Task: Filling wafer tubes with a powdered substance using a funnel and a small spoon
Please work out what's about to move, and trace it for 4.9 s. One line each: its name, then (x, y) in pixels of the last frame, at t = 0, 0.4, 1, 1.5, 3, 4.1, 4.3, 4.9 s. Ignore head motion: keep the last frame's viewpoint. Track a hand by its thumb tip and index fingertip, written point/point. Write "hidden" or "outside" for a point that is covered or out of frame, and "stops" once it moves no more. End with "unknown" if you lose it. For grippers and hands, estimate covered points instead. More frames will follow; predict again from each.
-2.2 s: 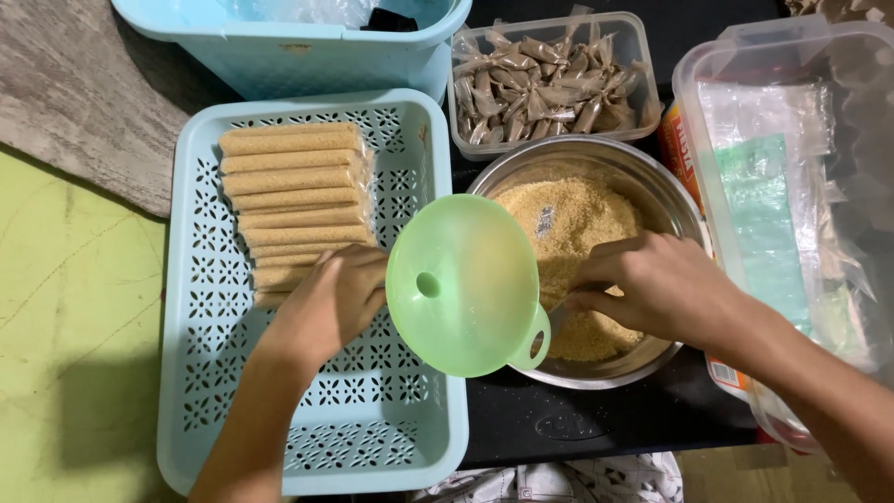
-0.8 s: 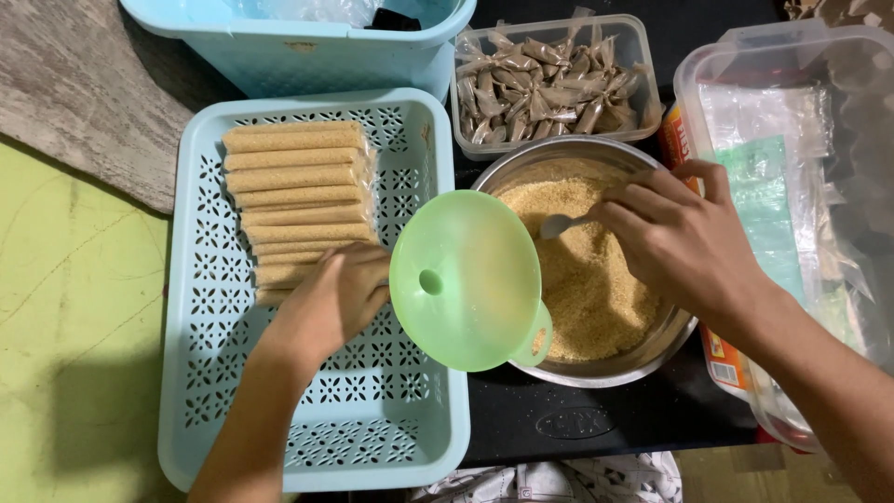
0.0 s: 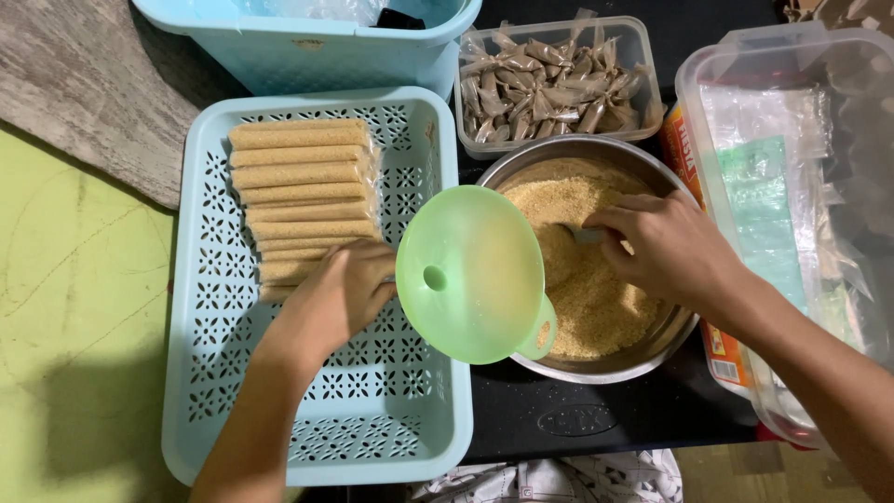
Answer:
small grey measuring spoon: (590, 233) (592, 235) (579, 224) (571, 197) (599, 238) (609, 245) (611, 240) (560, 212)
right hand: (607, 235)/(586, 223) (611, 232)/(595, 235) (619, 235)/(587, 212) (615, 202)/(598, 200) (606, 230)/(600, 231) (614, 235)/(613, 238) (620, 231)/(614, 231) (602, 218)/(594, 214)

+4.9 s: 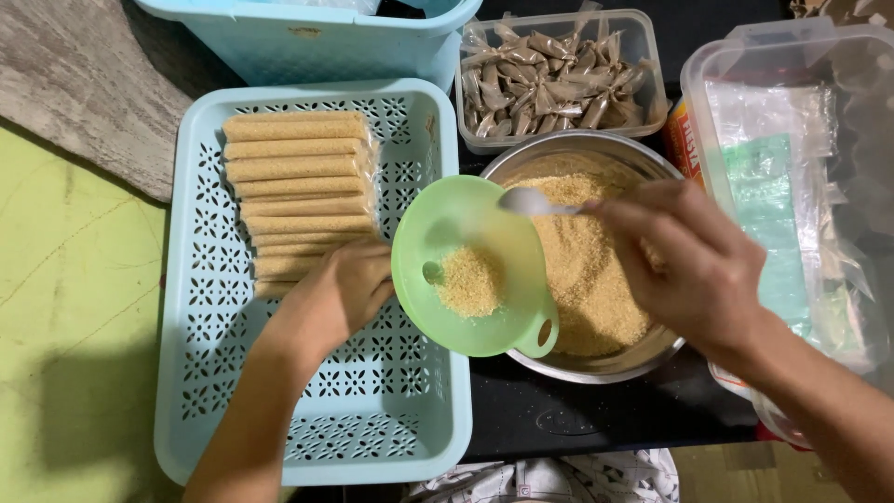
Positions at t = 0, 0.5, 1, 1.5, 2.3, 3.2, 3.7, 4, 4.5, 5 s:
green plastic funnel: (468, 265) (467, 266) (467, 265) (467, 264) (467, 264) (427, 260) (444, 155) (378, 116) (407, 187) (467, 336)
small grey measuring spoon: (563, 208) (585, 233) (615, 225) (547, 225) (588, 236) stops
left hand: (396, 283)/(400, 291) (398, 283)/(399, 298) (397, 285)/(398, 295) (399, 279)/(404, 290) (399, 284)/(408, 289) (438, 268)/(445, 249) (439, 265)/(441, 235) (404, 244)/(409, 212) (404, 243)/(409, 219) (393, 255)/(397, 232)
right hand: (606, 214)/(598, 210) (608, 243)/(581, 224) (652, 219)/(614, 230) (586, 245)/(560, 217) (557, 290)/(544, 286) (552, 209)/(551, 249) (620, 100)/(566, 137) (507, 198)/(490, 219) (449, 316)/(450, 310) (503, 312)/(492, 303)

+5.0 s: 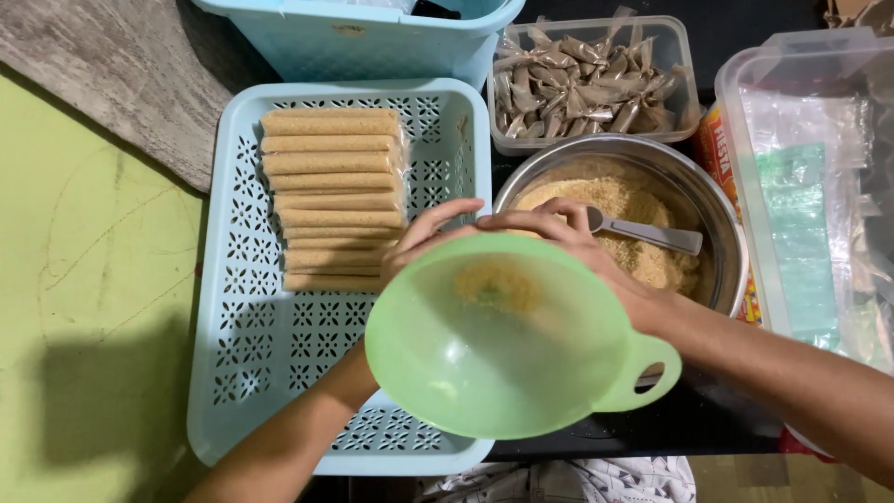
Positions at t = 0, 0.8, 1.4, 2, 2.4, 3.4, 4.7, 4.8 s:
green plastic funnel: (499, 333) (497, 159) (520, 260) (489, 172) (292, 126) (443, 126) (397, 120) (411, 117)
narrow clear plastic tube bag: hidden hidden hidden hidden (434, 235) (453, 274) (444, 286) (448, 284)
left hand: (428, 249)/(432, 226) (413, 346)/(413, 327) (442, 287)/(442, 262) (476, 252)/(474, 223) (427, 216)/(442, 210) (443, 248)/(443, 216) (445, 244)/(456, 224) (447, 246)/(457, 220)
right hand: (533, 311)/(521, 301) (514, 280)/(499, 264) (544, 309)/(529, 293) (520, 294)/(492, 280) (486, 310)/(446, 276) (493, 304)/(462, 292) (488, 322)/(470, 328) (489, 319)/(463, 317)

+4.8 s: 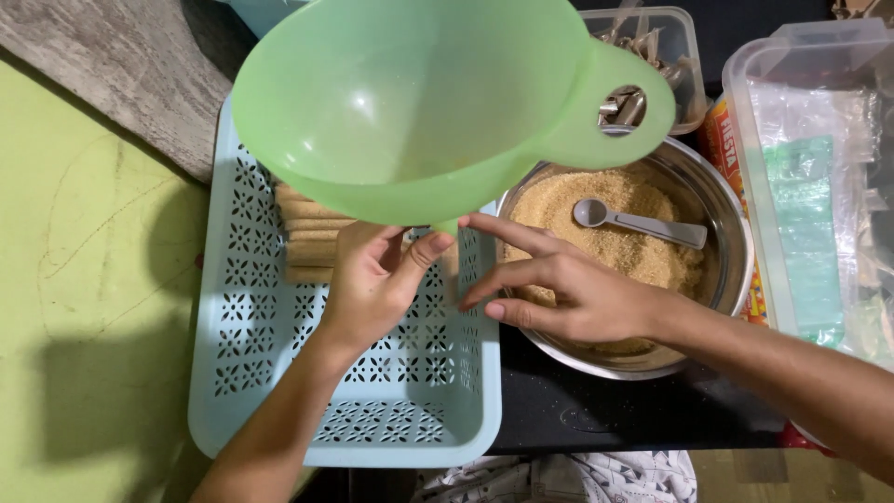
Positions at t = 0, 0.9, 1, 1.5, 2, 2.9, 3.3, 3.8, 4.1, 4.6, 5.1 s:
green plastic funnel: (413, 109) (430, 103) (420, 93) (525, 13) (374, 7) outside (620, 155) (611, 138) stops
narrow clear plastic tube bag: (450, 277) (454, 266) (451, 260) (467, 245) (443, 225) hidden hidden hidden (459, 233) (464, 192) (457, 201)
left hand: (449, 238)/(460, 213) (453, 241)/(459, 189) (446, 237)/(450, 186) (477, 208)/(497, 201) (444, 195)/(460, 188) (479, 233)/(489, 211) (482, 240)/(486, 229) (482, 238)/(481, 227) (469, 233)/(465, 218) (453, 243)/(457, 245) (469, 253)/(463, 228)
right hand: (491, 312)/(465, 310) (565, 245)/(545, 244) (562, 242)/(543, 240) (556, 230)/(539, 233) (535, 265)/(520, 264) (653, 159)/(690, 121) (701, 179)/(694, 152) (698, 171)/(674, 166) (513, 293)/(462, 245) (526, 178)/(473, 131) (527, 171)/(463, 138)

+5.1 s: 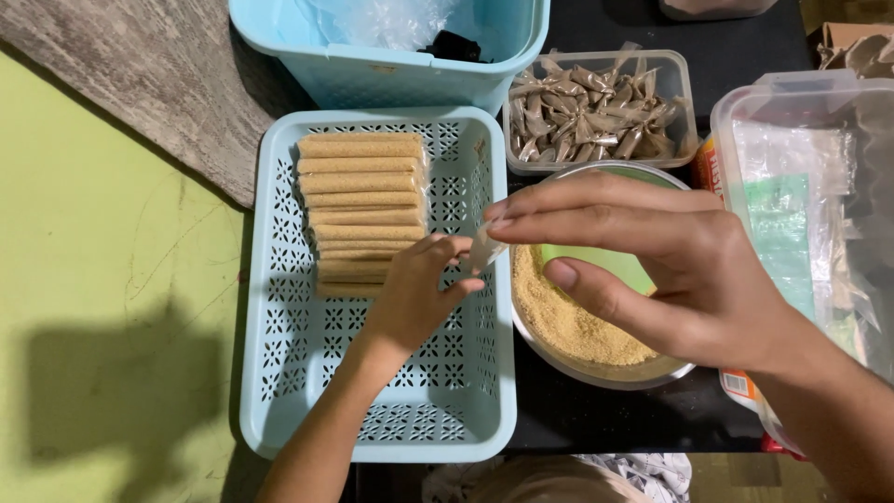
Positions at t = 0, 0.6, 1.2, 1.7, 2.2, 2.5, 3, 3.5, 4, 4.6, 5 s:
narrow clear plastic tube bag: (482, 251) (470, 262) (469, 266) (476, 259) (475, 266) (481, 270) (467, 261) (476, 265) (493, 257) (488, 249) (485, 253)
left hand: (486, 283)/(480, 261) (499, 309)/(485, 231) (499, 344)/(464, 206) (475, 277)/(485, 250) (476, 277)/(486, 257) (483, 285)/(491, 268) (493, 311)/(471, 216) (492, 348)/(464, 204) (495, 344)/(467, 211) (496, 341)/(471, 215) (495, 334)/(471, 213)
right hand: (550, 265)/(502, 236) (503, 279)/(466, 256) (493, 274)/(461, 260) (514, 236)/(484, 222) (513, 245)/(479, 212) (537, 215)/(504, 180) (492, 285)/(455, 253) (485, 304)/(461, 287) (498, 305)/(466, 281) (526, 291)/(479, 267) (504, 302)/(472, 269)

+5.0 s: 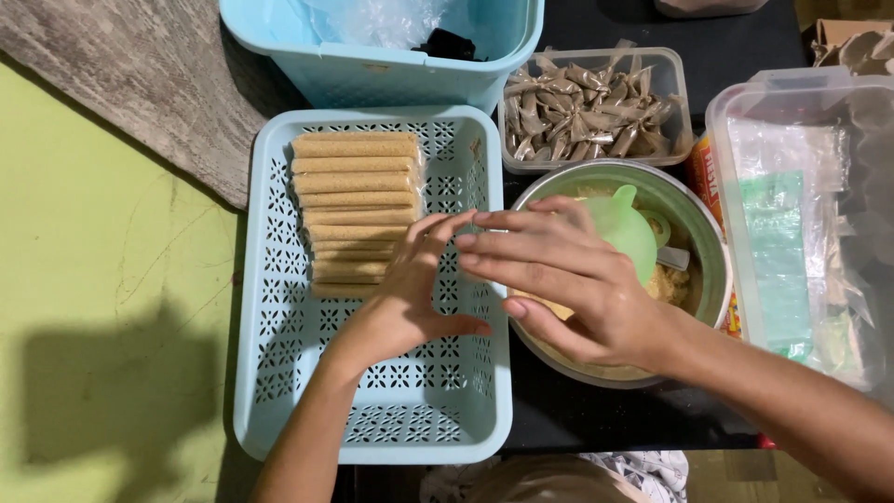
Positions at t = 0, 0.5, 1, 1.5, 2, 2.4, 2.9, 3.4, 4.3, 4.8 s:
narrow clear plastic tube bag: (482, 251) (479, 266) (476, 303) (504, 253) (520, 249) (513, 255) (470, 238) (426, 216) (468, 250) (459, 272)
left hand: (493, 332)/(468, 212) (490, 330)/(470, 210) (493, 331)/(472, 213) (488, 296)/(491, 234) (497, 300)/(501, 261) (495, 292)/(493, 258) (474, 259)/(467, 232) (424, 231)/(408, 201) (476, 268)/(471, 238) (447, 300)/(454, 283)
right hand: (502, 301)/(469, 268) (491, 334)/(456, 275) (492, 340)/(456, 305) (546, 271)/(506, 238) (581, 248)/(540, 200) (583, 207)/(540, 172) (527, 234)/(476, 216) (519, 229)/(478, 262) (519, 252)/(506, 252) (584, 180)/(580, 173)

